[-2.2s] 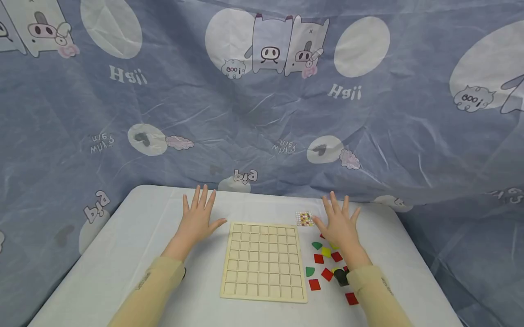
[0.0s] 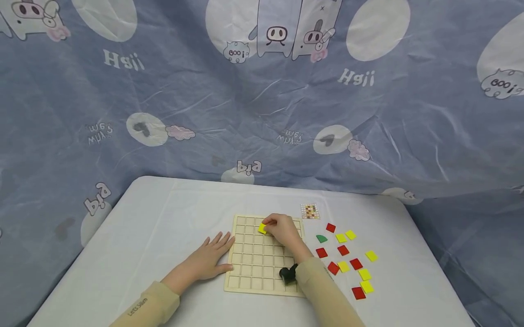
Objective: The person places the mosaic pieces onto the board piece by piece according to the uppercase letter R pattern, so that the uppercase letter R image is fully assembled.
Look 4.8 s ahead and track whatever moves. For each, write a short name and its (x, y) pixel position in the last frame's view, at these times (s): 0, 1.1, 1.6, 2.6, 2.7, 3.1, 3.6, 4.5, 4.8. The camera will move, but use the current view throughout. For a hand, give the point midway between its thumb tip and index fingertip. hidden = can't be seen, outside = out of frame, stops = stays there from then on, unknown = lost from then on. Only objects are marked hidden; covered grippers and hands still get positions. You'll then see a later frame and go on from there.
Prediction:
red square tile: (331, 228) hidden (330, 228) (279, 227) (273, 228) (269, 230) stops
right hand: (269, 227) (329, 221) (337, 230) (285, 226) (280, 227) (275, 228) (282, 225) (349, 240) (346, 241)

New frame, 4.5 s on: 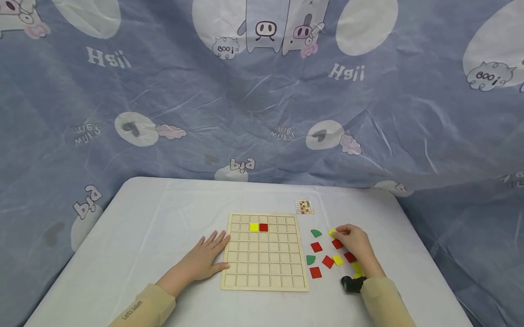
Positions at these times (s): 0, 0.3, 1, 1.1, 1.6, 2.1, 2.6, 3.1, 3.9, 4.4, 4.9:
yellow square tile: (332, 233) (333, 233) (298, 218) (291, 218) (275, 227) stops
green quarter-circle tile: (315, 233) (315, 233) (315, 233) (315, 233) (315, 233) (315, 233) (315, 233) (315, 233) (312, 231) (284, 228) (282, 229)
right hand: (342, 234) (340, 235) (306, 217) (299, 217) (281, 225) (279, 227) (284, 224) (319, 228) (318, 233) (289, 227) (286, 228)

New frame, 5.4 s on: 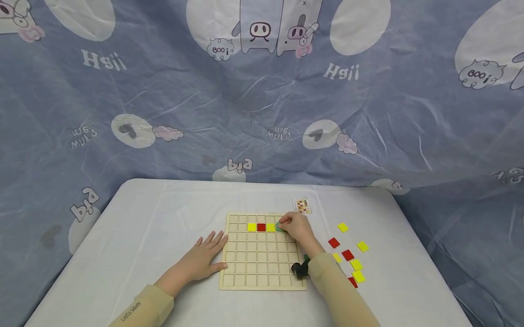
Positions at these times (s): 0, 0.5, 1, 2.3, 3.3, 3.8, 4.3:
red square tile: (334, 243) (334, 243) (334, 243) (298, 235) (281, 236) stops
right hand: (285, 226) (285, 226) (328, 229) (304, 233) (287, 235) (316, 231) (329, 247)

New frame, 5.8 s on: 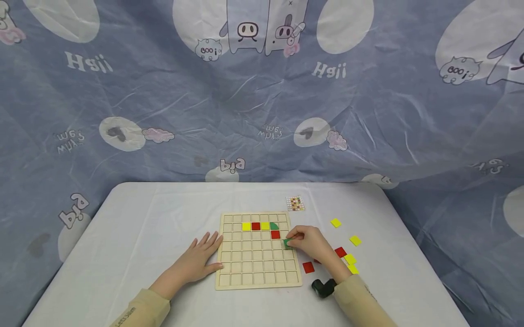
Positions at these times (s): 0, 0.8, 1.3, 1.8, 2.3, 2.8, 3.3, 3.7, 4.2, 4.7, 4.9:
green quarter-circle tile: (287, 243) (275, 244) stops
yellow square tile: (329, 254) (329, 254) (329, 254) (329, 254) (330, 251) (319, 240) (277, 237) (269, 242) stops
right hand: (293, 243) (281, 243) (298, 233) (328, 246) (333, 254) (323, 242) (284, 236) (274, 240) (271, 243) (293, 227) (304, 230)

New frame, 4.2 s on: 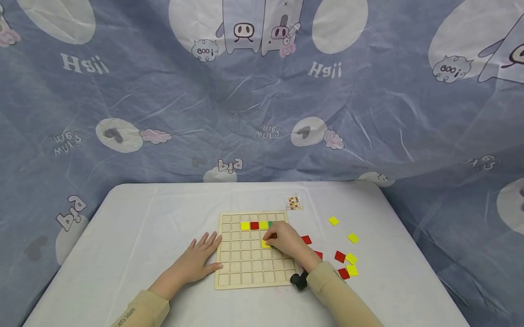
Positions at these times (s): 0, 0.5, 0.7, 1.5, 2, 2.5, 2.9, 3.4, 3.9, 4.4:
red square tile: (306, 240) (306, 240) (306, 240) (306, 240) (303, 238) (277, 234) (256, 239) (256, 243) stops
right hand: (270, 242) (291, 226) (302, 229) (311, 242) (307, 239) (282, 233) (262, 238) (261, 242) (273, 233) (328, 223)

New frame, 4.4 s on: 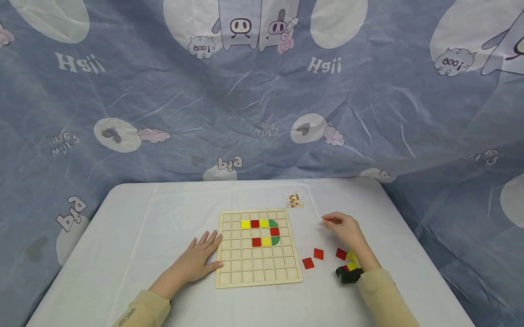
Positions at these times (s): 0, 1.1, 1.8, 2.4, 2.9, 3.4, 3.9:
yellow square tile: hidden (350, 232) (291, 232) (252, 238) (246, 243) stops
right hand: (329, 221) (356, 234) (297, 230) (257, 237) (252, 241) (253, 241) (288, 234)

